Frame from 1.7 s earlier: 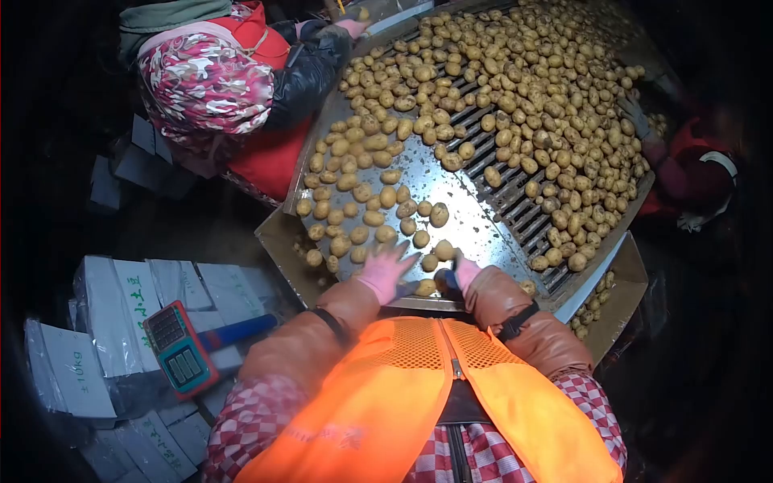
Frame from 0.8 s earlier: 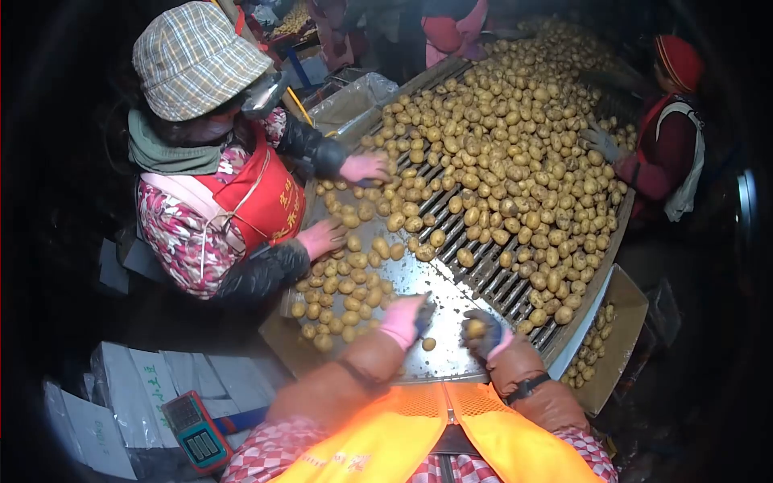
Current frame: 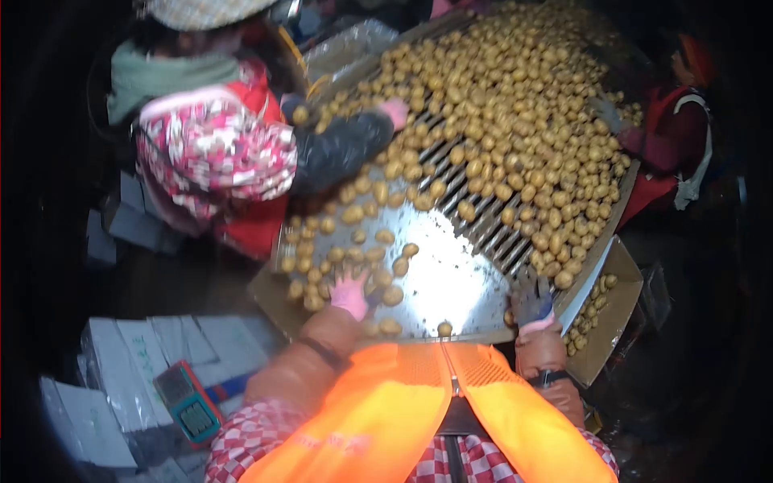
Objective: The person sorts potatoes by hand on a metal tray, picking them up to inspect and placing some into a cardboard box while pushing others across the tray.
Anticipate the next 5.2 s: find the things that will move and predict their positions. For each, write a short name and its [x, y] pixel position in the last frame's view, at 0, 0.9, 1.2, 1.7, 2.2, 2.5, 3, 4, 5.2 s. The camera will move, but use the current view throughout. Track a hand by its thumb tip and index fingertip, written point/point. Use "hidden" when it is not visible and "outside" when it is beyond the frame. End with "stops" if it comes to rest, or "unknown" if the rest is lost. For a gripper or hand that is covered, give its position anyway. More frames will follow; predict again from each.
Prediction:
large oval potato: hidden [404, 256] [404, 256] [404, 256] [453, 285] [467, 278] [495, 289] [599, 329] hidden
large spotted potato: hidden hidden hidden hidden [464, 257] [491, 253] [520, 265] hidden hidden
left hand: [362, 296]/[363, 267] [355, 195]/[358, 165] [358, 200]/[356, 171] [390, 227]/[387, 204] [435, 268]/[441, 237] [397, 239]/[382, 214] [398, 276]/[393, 250] [390, 276]/[381, 249] [400, 217]/[404, 195]
right hand: [535, 285]/[528, 270] [475, 245]/[466, 247] [457, 235]/[449, 239] [447, 237]/[437, 239] [473, 257]/[454, 257] [498, 254]/[486, 248] [536, 266]/[518, 257] [619, 319]/[611, 313] [431, 229]/[433, 206]

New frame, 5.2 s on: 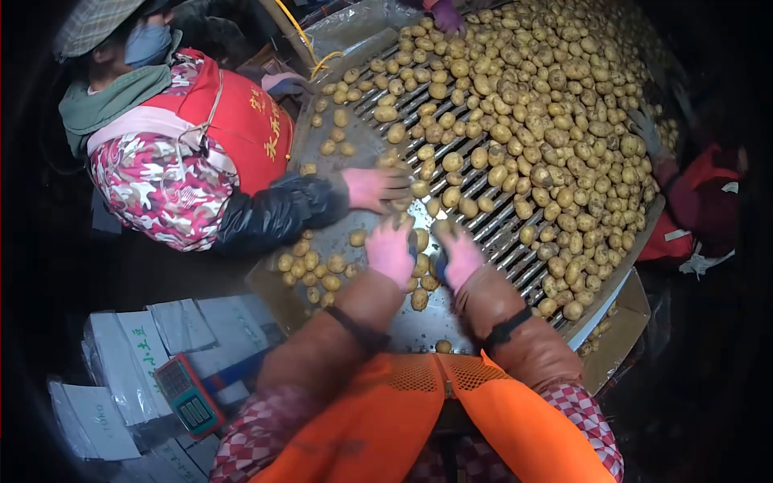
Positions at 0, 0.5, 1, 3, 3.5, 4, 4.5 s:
oval yellow potato: hidden [422, 237] [460, 292] hidden hidden hidden hidden
left hand: [403, 246]/[409, 222] [424, 244]/[425, 227] [426, 226]/[423, 215] [382, 336]/[373, 311] [352, 308]/[343, 283] [393, 249]/[400, 220] [436, 289]/[440, 275]
right hand: [436, 261]/[441, 234] [465, 259]/[451, 250] [463, 265]/[442, 268] [438, 321]/[435, 306] [462, 342]/[468, 320] [465, 318]/[463, 299] [480, 314]/[466, 299]

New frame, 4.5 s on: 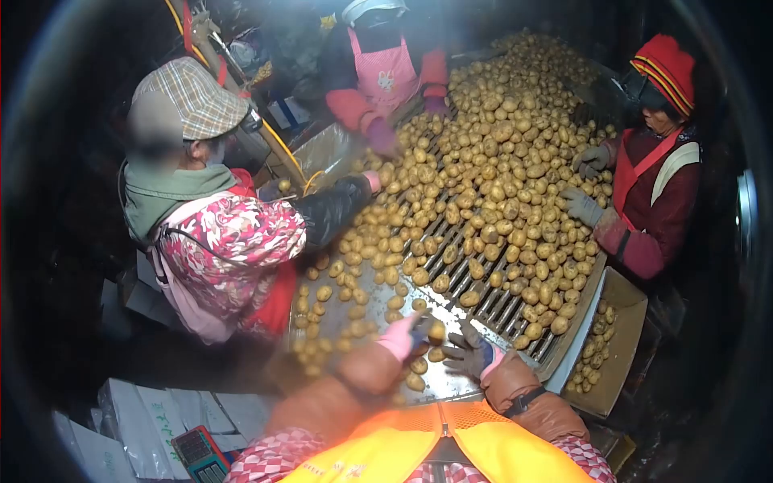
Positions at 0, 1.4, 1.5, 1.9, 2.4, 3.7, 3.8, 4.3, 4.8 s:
small yellow potatoes: hidden hidden hidden hidden hidden [507, 340] [543, 359] hidden hidden
left hand: [423, 323]/[425, 313] [354, 351]/[345, 333] [360, 324]/[356, 306] [376, 271]/[381, 259] [378, 309]/[375, 299] [368, 343]/[359, 324] [365, 351]/[356, 331] [403, 356]/[403, 324] [390, 364]/[377, 346]
right hand: [464, 332]/[453, 329] [430, 351]/[436, 329] [419, 353]/[424, 335] [418, 329]/[415, 327] [416, 247]/[414, 243] [515, 332]/[507, 326] [545, 350]/[538, 344] [579, 361]/[571, 353] [447, 338]/[446, 324]

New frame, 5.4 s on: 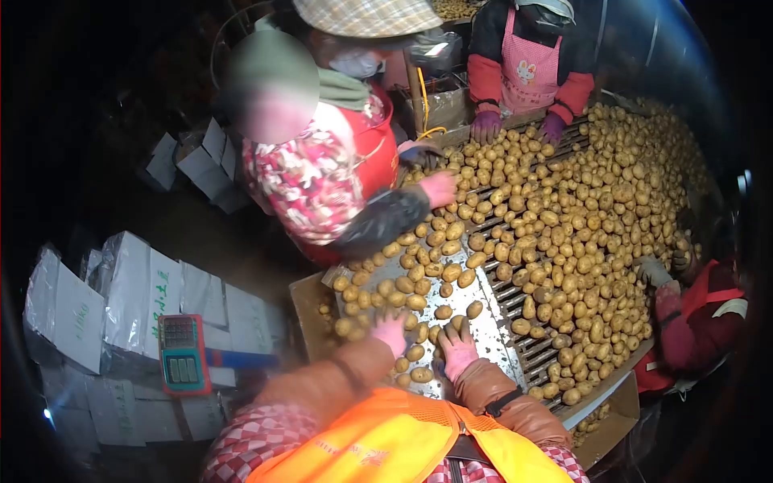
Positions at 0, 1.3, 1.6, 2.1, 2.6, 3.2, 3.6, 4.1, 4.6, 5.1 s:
oblong yellow potato: hidden hidden hidden hidden [532, 314] [534, 298] [540, 323] [541, 321] [533, 328] [543, 337]
left hand: [412, 336]/[405, 311] [436, 334]/[436, 311] [428, 364]/[436, 333] [437, 364]/[439, 336] [437, 344]/[444, 318] [425, 342]/[437, 313] [442, 351]/[445, 324] [442, 354]/[448, 325] [441, 361]/[445, 332] [438, 360]/[443, 332]
right hand: [441, 355]/[443, 331] [489, 351]/[487, 340] [582, 319]/[593, 310] [532, 347]/[535, 325] [526, 312]/[539, 302] [533, 306]/[541, 296] [534, 323]/[547, 310] [536, 320]/[548, 307] [529, 326]/[542, 315] [535, 335]/[540, 325]

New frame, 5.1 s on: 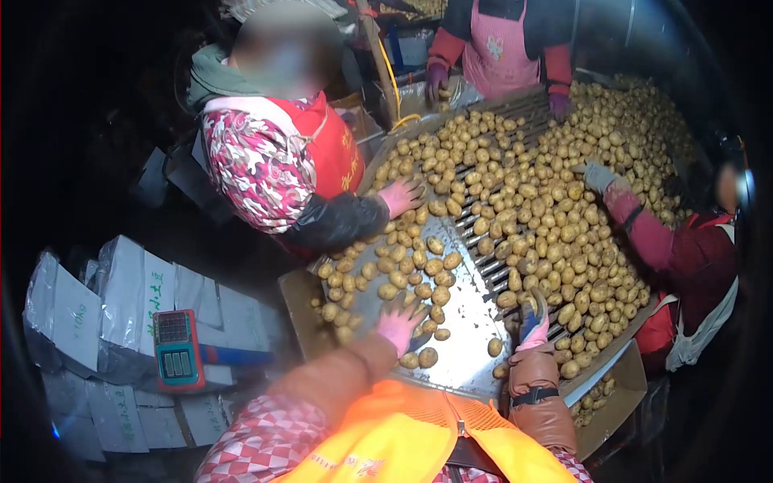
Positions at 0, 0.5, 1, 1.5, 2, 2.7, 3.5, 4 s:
left hand: [425, 336]/[427, 307] [427, 330]/[431, 301] [434, 329]/[438, 297] stops
right hand: [523, 303]/[528, 294] [503, 309]/[499, 310] [503, 309]/[502, 308] [506, 306]/[501, 307] [504, 310]/[500, 307] [506, 311]/[502, 305] [504, 316]/[499, 310] [502, 322]/[491, 321]

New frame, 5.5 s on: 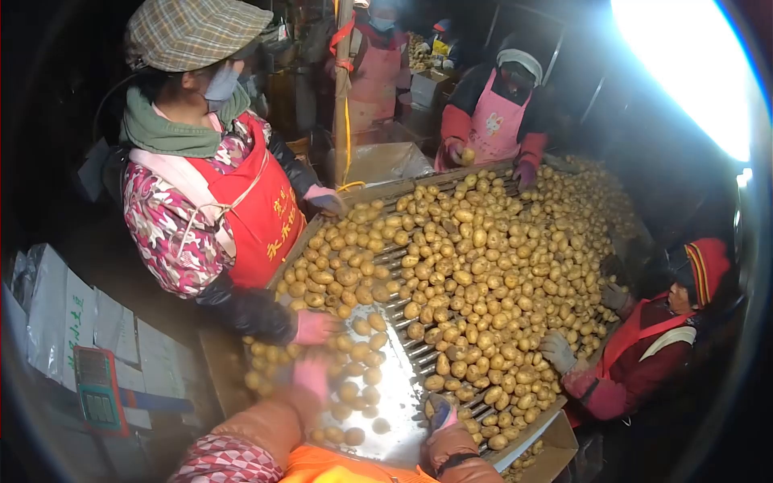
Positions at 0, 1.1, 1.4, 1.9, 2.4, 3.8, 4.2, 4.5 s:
left hand: [333, 377]/[331, 353] [341, 351]/[330, 327] [344, 355]/[339, 330] [334, 378]/[336, 354] [341, 435]/[334, 407] [329, 409]/[338, 385] [322, 343]/[321, 323] [352, 352]/[347, 330]
right hand: [432, 396]/[424, 396] [447, 375]/[437, 377] [449, 370]/[440, 372] [433, 397]/[424, 402] [408, 414]/[399, 417] [415, 441]/[431, 417] [415, 437]/[435, 411] [417, 437]/[431, 411]

